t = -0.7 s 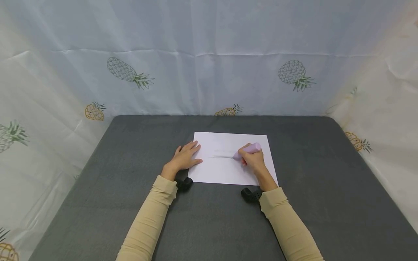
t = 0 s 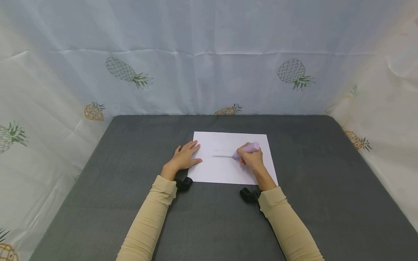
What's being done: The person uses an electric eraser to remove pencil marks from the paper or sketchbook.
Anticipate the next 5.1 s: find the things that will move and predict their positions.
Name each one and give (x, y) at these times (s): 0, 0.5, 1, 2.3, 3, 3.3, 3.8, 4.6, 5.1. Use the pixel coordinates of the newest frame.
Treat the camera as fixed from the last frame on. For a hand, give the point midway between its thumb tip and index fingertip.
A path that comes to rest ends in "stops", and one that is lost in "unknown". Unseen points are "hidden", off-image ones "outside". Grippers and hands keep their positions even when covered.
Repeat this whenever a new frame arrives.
right hand: (241, 152) (240, 151) (239, 151) (236, 151) (235, 151) (235, 150) (237, 150) (243, 157) (248, 160)

